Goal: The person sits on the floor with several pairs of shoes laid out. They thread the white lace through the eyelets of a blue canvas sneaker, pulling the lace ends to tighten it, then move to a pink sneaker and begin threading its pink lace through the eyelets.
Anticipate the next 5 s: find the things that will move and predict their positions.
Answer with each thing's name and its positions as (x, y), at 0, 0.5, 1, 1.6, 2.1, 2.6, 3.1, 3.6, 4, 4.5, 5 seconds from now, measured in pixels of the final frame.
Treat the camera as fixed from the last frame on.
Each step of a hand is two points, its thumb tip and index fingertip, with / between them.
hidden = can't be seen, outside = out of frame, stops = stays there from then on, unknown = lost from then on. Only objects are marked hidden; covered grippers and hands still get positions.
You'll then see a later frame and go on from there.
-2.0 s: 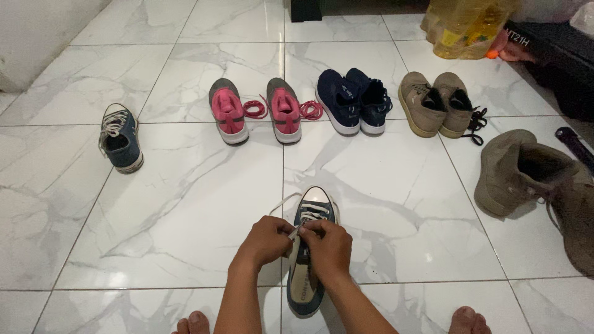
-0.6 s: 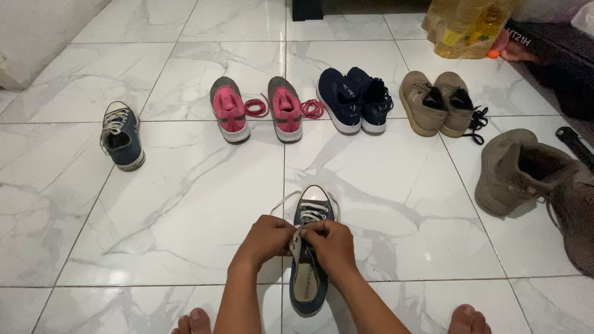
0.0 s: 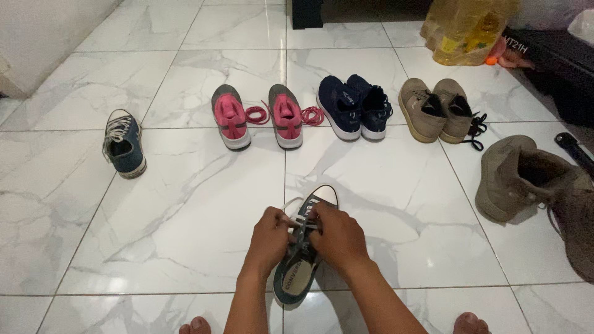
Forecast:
blue canvas sneaker: (304, 247) (306, 248) (305, 247) (308, 246) (313, 255) (315, 257) (316, 253) (321, 250) (321, 263) (314, 284) (308, 294)
white shoelace: (301, 221) (298, 222) (298, 225) (309, 227) (312, 235) (314, 240) (318, 240) (323, 240) (322, 250) (315, 243) (301, 250)
left hand: (283, 217)/(286, 219) (215, 152)/(220, 155) (221, 144)/(226, 149) (291, 215)/(291, 228) (294, 223)/(284, 231) (290, 211)/(288, 216) (297, 202)/(298, 203) (301, 201)/(300, 204) (305, 209)/(306, 211) (282, 228)/(262, 231) (251, 128)/(232, 158)
right hand: (316, 235)/(316, 220) (320, 246)/(319, 208) (316, 222)/(321, 212) (332, 219)/(334, 215) (337, 230)/(343, 232) (335, 225)/(333, 226) (343, 206)/(342, 210) (342, 201)/(342, 199) (343, 199)/(343, 203) (327, 223)/(338, 228) (316, 256)/(318, 228)

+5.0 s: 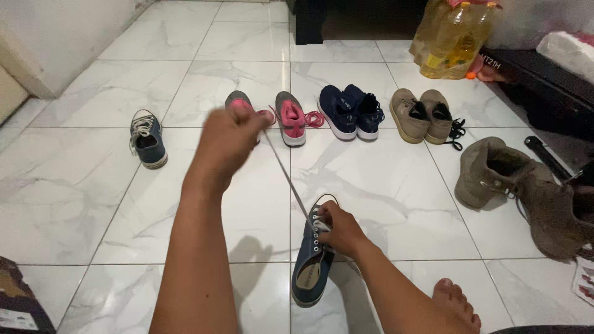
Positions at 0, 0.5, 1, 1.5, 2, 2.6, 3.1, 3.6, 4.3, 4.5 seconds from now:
blue canvas sneaker: (314, 252) (319, 255) (319, 255) (321, 233) (313, 251) stops
white shoelace: (308, 217) (315, 214) (329, 205) (331, 224) (318, 227) stops
left hand: (271, 118)/(254, 142) (318, 67)/(315, 106) (322, 86)/(320, 104) (327, 228)/(322, 228) (313, 245)/(314, 240) (313, 247)/(317, 240) (312, 246)/(316, 239) (311, 244)/(313, 238) (312, 245)/(318, 239) (314, 245)/(320, 239)
right hand: (318, 238)/(319, 214) (313, 200)/(312, 205) (321, 103)/(323, 121) (334, 196)/(337, 194) (328, 233)/(329, 234) (327, 239)/(327, 238) (332, 232)/(339, 239) (325, 247)/(330, 245) (330, 241)/(332, 241) (329, 239)/(331, 237)

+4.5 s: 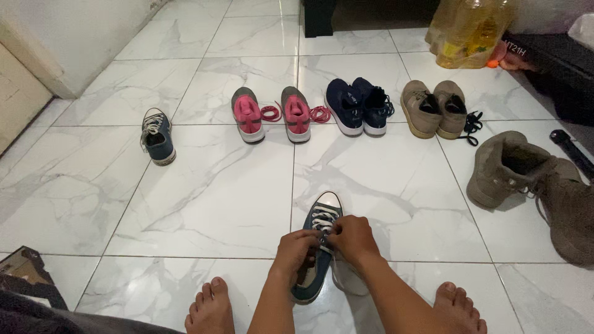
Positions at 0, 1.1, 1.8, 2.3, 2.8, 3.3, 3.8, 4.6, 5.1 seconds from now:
left hand: (316, 243)/(323, 237) (316, 241)/(324, 235) (316, 238)/(320, 234) (307, 232)/(310, 231) (310, 231)/(310, 228) (309, 244)/(312, 236) (302, 240)/(305, 233) (309, 236)/(305, 235) (304, 230)/(305, 232)
right hand: (332, 237)/(334, 235) (331, 239)/(334, 237) (329, 235)/(325, 233) (330, 240)/(325, 229) (317, 227)/(316, 223) (324, 231)/(325, 228) (318, 235)/(319, 231) (315, 236)/(316, 233) (318, 230)/(318, 236)

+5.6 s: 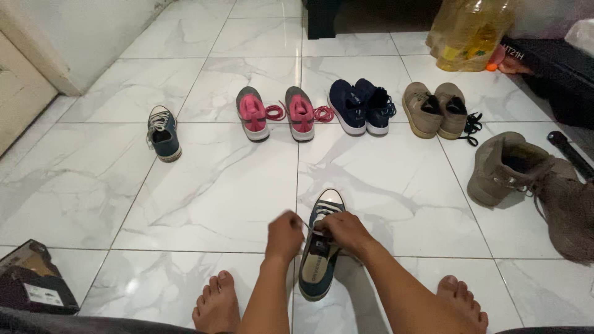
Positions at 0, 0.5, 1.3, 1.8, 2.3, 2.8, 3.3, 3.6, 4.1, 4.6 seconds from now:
blue canvas sneaker: (321, 245) (310, 231) (313, 229) (310, 235) (312, 240) stops
white shoelace: (320, 218) (307, 211) (312, 210) (302, 212) (309, 221) (310, 223) (308, 217) (312, 223) (318, 226) (314, 214)
left hand: (296, 221)/(300, 222) (177, 112)/(176, 103) (172, 71)/(173, 67) (234, 94)/(235, 93) (319, 187)/(305, 178) (311, 189)/(313, 184) (312, 187)/(314, 180) (316, 206)/(318, 201) (318, 212)/(318, 206) (309, 220)/(305, 217)
right hand: (325, 224)/(319, 232) (321, 237)/(321, 217) (317, 236)/(329, 240) (320, 235)/(325, 238) (321, 184)/(310, 180) (330, 227)/(330, 226) (354, 251)/(365, 261) (325, 207)/(325, 191) (321, 221)/(324, 221) (330, 222)/(330, 221)

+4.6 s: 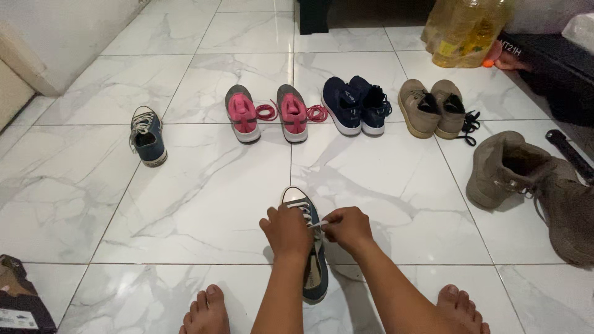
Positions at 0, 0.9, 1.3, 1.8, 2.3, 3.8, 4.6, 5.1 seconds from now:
blue canvas sneaker: (311, 246) (306, 247) (305, 244) (322, 248) stops
left hand: (303, 227)/(299, 223) (311, 237)/(310, 238) (301, 225)/(303, 226) (233, 171)/(238, 171) (304, 191)/(299, 193) (314, 245)/(311, 244) (306, 235)/(310, 238) (304, 239)/(308, 233)
right hand: (325, 227)/(325, 227) (317, 232)/(314, 236) (322, 228)/(320, 228) (336, 232)/(343, 224) (305, 191)/(307, 189) (322, 238)/(321, 226) (321, 240)/(323, 234) (320, 241)/(321, 235)

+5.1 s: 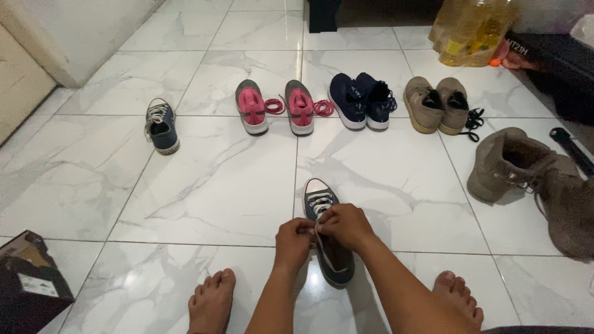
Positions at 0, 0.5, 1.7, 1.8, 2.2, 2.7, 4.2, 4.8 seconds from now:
left hand: (308, 227)/(312, 222) (276, 123)/(278, 114) (329, 176)/(331, 177) (331, 173)/(333, 176) (326, 186)/(323, 190) (326, 174)/(326, 175) (322, 183)/(319, 185) (254, 192)/(253, 190)
right hand: (323, 229)/(324, 224) (344, 237)/(344, 223) (333, 182)/(331, 180) (333, 181)/(331, 180) (361, 161)/(362, 157) (320, 203)/(321, 203) (327, 193)/(328, 200) (383, 228)/(381, 234)

